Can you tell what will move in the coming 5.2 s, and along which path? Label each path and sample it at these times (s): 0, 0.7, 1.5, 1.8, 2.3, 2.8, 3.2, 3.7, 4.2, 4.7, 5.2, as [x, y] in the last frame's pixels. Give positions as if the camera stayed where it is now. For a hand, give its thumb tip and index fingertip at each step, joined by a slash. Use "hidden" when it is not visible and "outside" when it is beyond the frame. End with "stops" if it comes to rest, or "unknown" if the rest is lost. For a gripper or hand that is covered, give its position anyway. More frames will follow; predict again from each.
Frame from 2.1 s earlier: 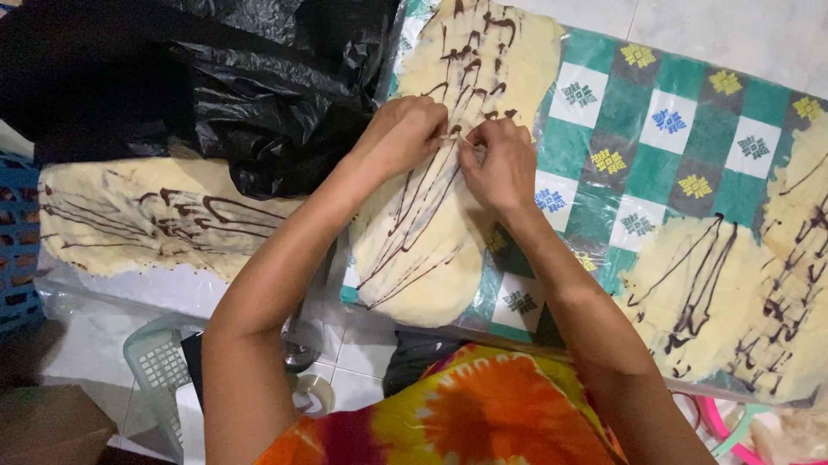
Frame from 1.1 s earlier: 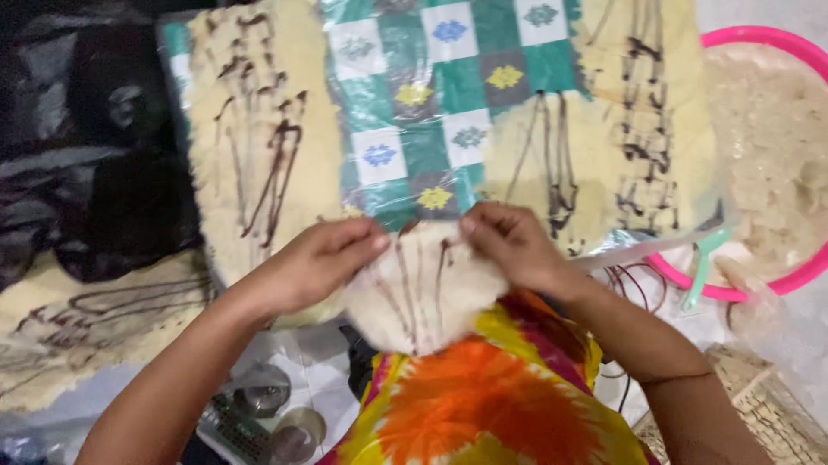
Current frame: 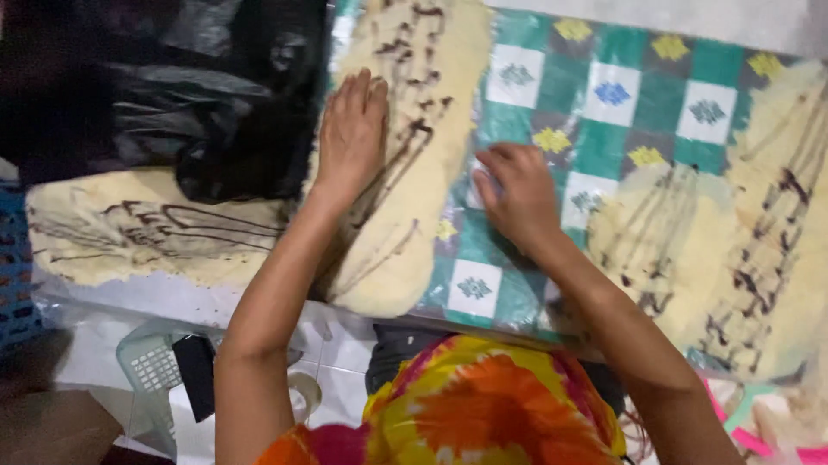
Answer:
thin chocolate-drizzled crepe: [399, 174] [393, 173] [385, 234] [507, 308] [732, 282] [770, 182] [660, 200] stops
thin chocolate-drizzled crepe: hidden hidden [388, 146] [388, 146] [388, 146] [388, 146] [388, 146] [388, 146] [388, 146] [376, 152] [386, 166]
left hand: [377, 115]/[380, 85] [402, 127]/[403, 112] [369, 210]/[371, 207] [456, 268]/[461, 258] [694, 258]/[698, 243] [743, 157]/[743, 155] [591, 273]/[595, 248] [391, 102]/[382, 72] [404, 107]/[397, 72] [400, 106]/[417, 75] [369, 175]/[368, 170]
right hand: [478, 172]/[478, 156] [441, 132]/[451, 129] [434, 241]/[437, 237] [542, 315]/[540, 319] [766, 287]/[753, 292] [815, 189]/[799, 199] [646, 292]/[659, 262] [429, 114]/[434, 96] [428, 121]/[441, 110] [404, 134]/[409, 127] [421, 171]/[419, 163]

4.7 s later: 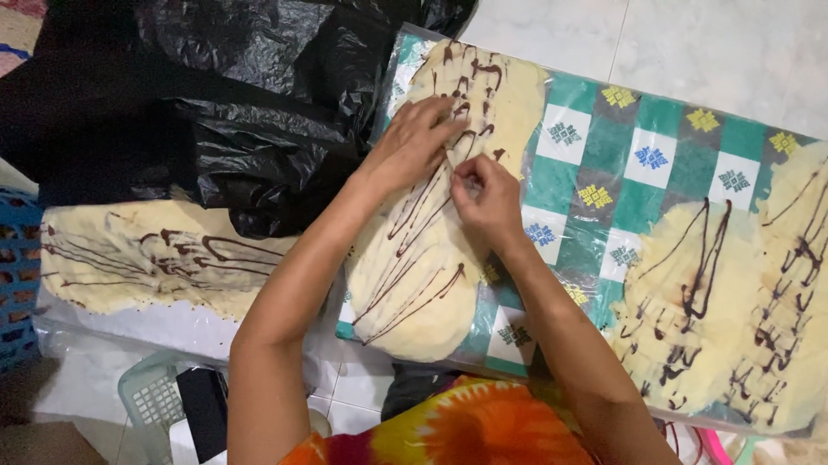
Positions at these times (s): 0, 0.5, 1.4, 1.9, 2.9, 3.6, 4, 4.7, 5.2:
thin chocolate-drizzled crepe: [427, 200] [438, 216] [782, 221] [700, 222] [700, 222] [700, 222] [700, 222] hidden hidden
thin chocolate-drizzled crepe: hidden [463, 177] [463, 177] [463, 177] [434, 198] [499, 302] [695, 273] [705, 205] [705, 205]
left hand: [444, 153]/[466, 126] [418, 222]/[418, 217] [771, 206]/[756, 209] [649, 337]/[661, 292] [456, 159]/[465, 129] [474, 312]/[473, 309] [685, 229]/[663, 239] [614, 262]/[620, 227] [454, 136]/[452, 116]
right hand: [450, 181]/[455, 175] [466, 218]/[465, 211] [816, 228]/[818, 224] [715, 317]/[717, 284] [469, 162]/[476, 157] [532, 324]/[529, 318] [758, 261]/[735, 265] [710, 253]/[702, 230] [471, 134]/[478, 130]

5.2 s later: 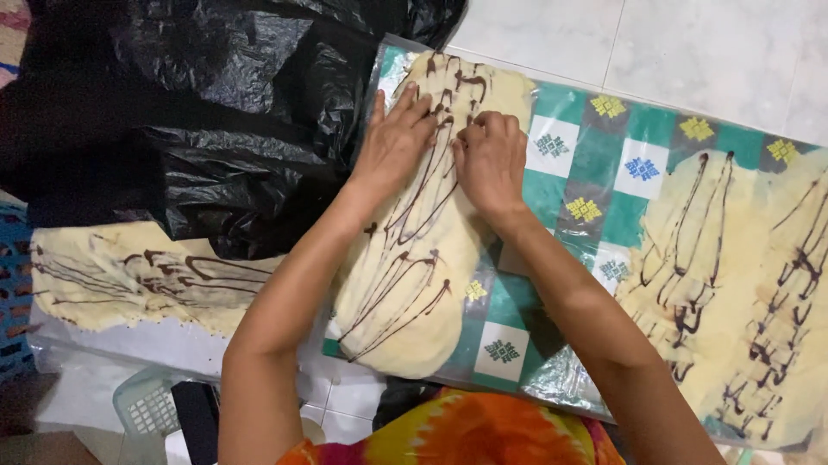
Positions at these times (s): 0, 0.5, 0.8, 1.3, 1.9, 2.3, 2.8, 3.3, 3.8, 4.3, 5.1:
thin chocolate-drizzled crepe: [430, 181] [426, 190] [441, 195] [563, 348] [751, 153] [705, 179] stops
thin chocolate-drizzled crepe: hidden hidden [444, 165] [444, 165] [444, 165] [444, 165] [444, 165] [425, 175] [446, 207] [534, 401] [529, 330]
left hand: [440, 146]/[438, 126] [426, 148]/[419, 136] [411, 204]/[411, 199] [545, 300]/[524, 321] [713, 189]/[694, 180] [613, 249]/[611, 217] [436, 124]/[429, 97] [438, 135]/[443, 93] [416, 209]/[415, 202] [500, 333]/[497, 330] [472, 334]/[469, 312]
right hand: [457, 144]/[464, 139] [451, 164]/[454, 150] [471, 193]/[468, 178] [607, 323]/[599, 329] [768, 197]/[766, 198] [709, 240]/[693, 225] [467, 123]/[471, 101] [449, 136]/[452, 132] [477, 213]/[471, 199] [583, 346]/[570, 341] [544, 361]/[550, 329]

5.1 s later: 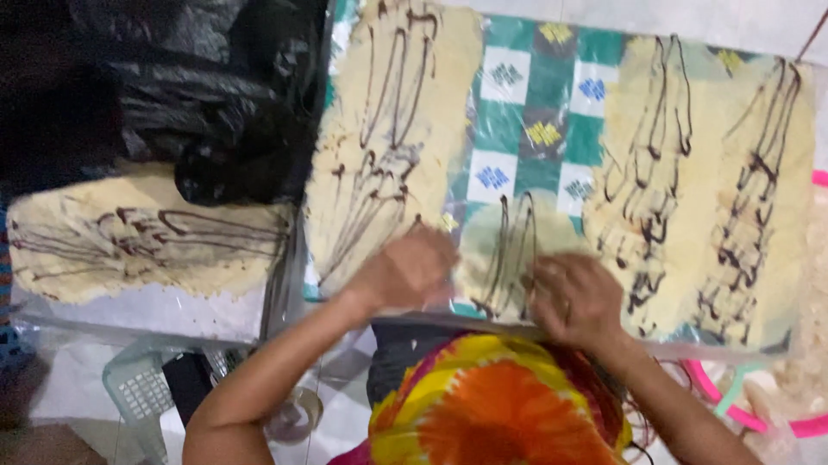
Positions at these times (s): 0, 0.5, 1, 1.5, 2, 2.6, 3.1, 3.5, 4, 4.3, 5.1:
thin chocolate-drizzled crepe: [395, 88] [395, 88] [395, 108] [420, 163] [518, 246] [508, 241] stops
thin chocolate-drizzled crepe: hidden hidden hidden [405, 74] [405, 74] [405, 74] [405, 74] [403, 72] [397, 86] [417, 93] [535, 181]
left hand: [454, 267]/[451, 248] [405, 73]/[402, 62] [389, 77]/[385, 66] [395, 172]/[392, 163] [488, 207]/[486, 203] [478, 305]/[475, 275] [403, 45]/[393, 16] [411, 52]/[407, 25] [401, 65]/[393, 53] [403, 116]/[405, 108] [505, 144]/[492, 163]
right hand: [528, 289]/[531, 259] [416, 59]/[424, 59] [414, 83]/[420, 66] [463, 176]/[457, 169] [571, 200]/[564, 202] [546, 285]/[531, 262] [426, 38]/[434, 22] [419, 35]/[417, 18] [417, 64]/[410, 36] [449, 94]/[452, 85] [584, 145]/[575, 157]

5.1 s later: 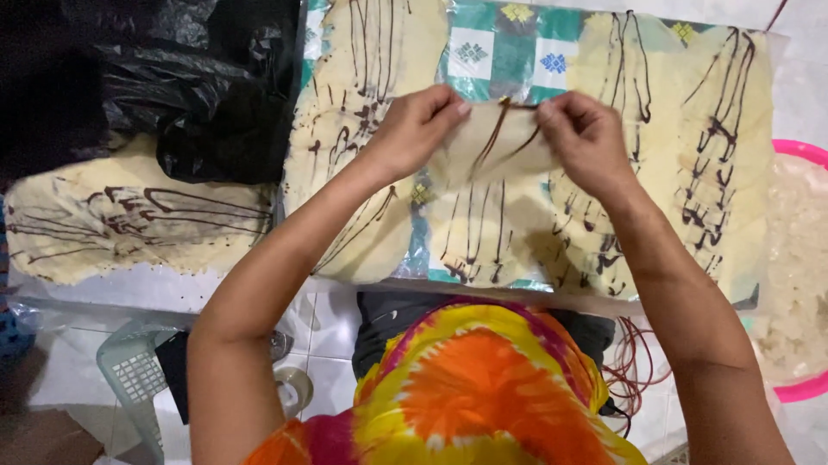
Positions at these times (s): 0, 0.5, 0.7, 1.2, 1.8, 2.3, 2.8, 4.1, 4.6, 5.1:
thin chocolate-drizzled crepe: [498, 142] [486, 182] stops
thin chocolate-drizzled crepe: [378, 45] [378, 45] [378, 45] [378, 45] [378, 45] [382, 38] [382, 35] outside [348, 134] [334, 211]
left hand: [467, 107]/[457, 128] [458, 249]/[459, 222] [456, 263]/[462, 221] [468, 193]/[467, 173] [384, 105]/[376, 95] [388, 109]/[376, 100] [395, 90]/[387, 93] outside [328, 128]/[332, 137] [364, 273]/[346, 249]
right hand: [544, 109]/[537, 121] [514, 255]/[507, 235] [516, 250]/[511, 234] [528, 145]/[532, 126] [409, 104]/[411, 98] [407, 114]/[415, 109] [400, 93]/[402, 82] outside [372, 112]/[382, 128] [392, 246]/[396, 230]

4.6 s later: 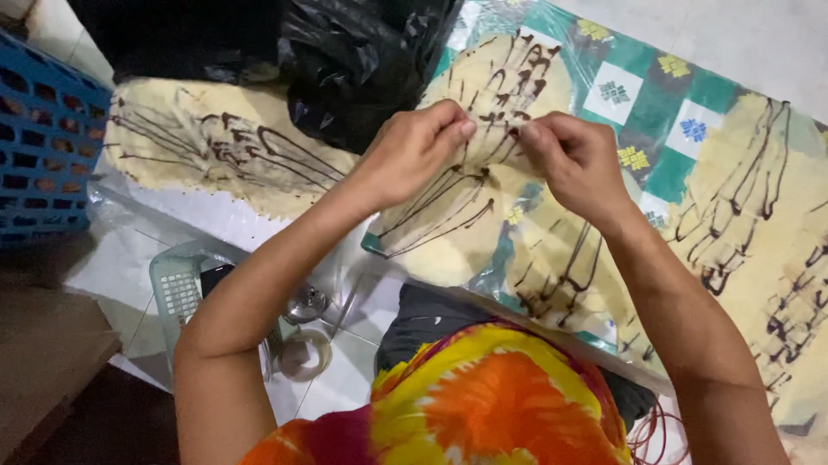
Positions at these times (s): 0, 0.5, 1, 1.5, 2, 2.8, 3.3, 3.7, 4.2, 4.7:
thin chocolate-drizzled crepe: [489, 145] [431, 208] [431, 208] [431, 215] [441, 268] [699, 157] [603, 195] stops
thin chocolate-drizzled crepe: hidden hidden hidden hidden [442, 198] [442, 198] [442, 198] [442, 198] [448, 207] [462, 211]
left hand: [475, 133]/[468, 141] [435, 276]/[424, 246] [430, 180]/[423, 163] [421, 188]/[420, 180] [420, 307]/[420, 301] [650, 170]/[632, 169] [511, 227]/[521, 196] [425, 160]/[418, 141] [427, 160]/[422, 151] [436, 211]/[439, 203]
right hand: [519, 129]/[519, 148] [471, 258]/[477, 243] [440, 173]/[446, 162] [451, 198]/[449, 184] [485, 313]/[471, 295] [706, 201]/[705, 207] [587, 279]/[596, 253] [456, 188]/[457, 175] [510, 176]/[504, 166] [483, 196]/[480, 184]

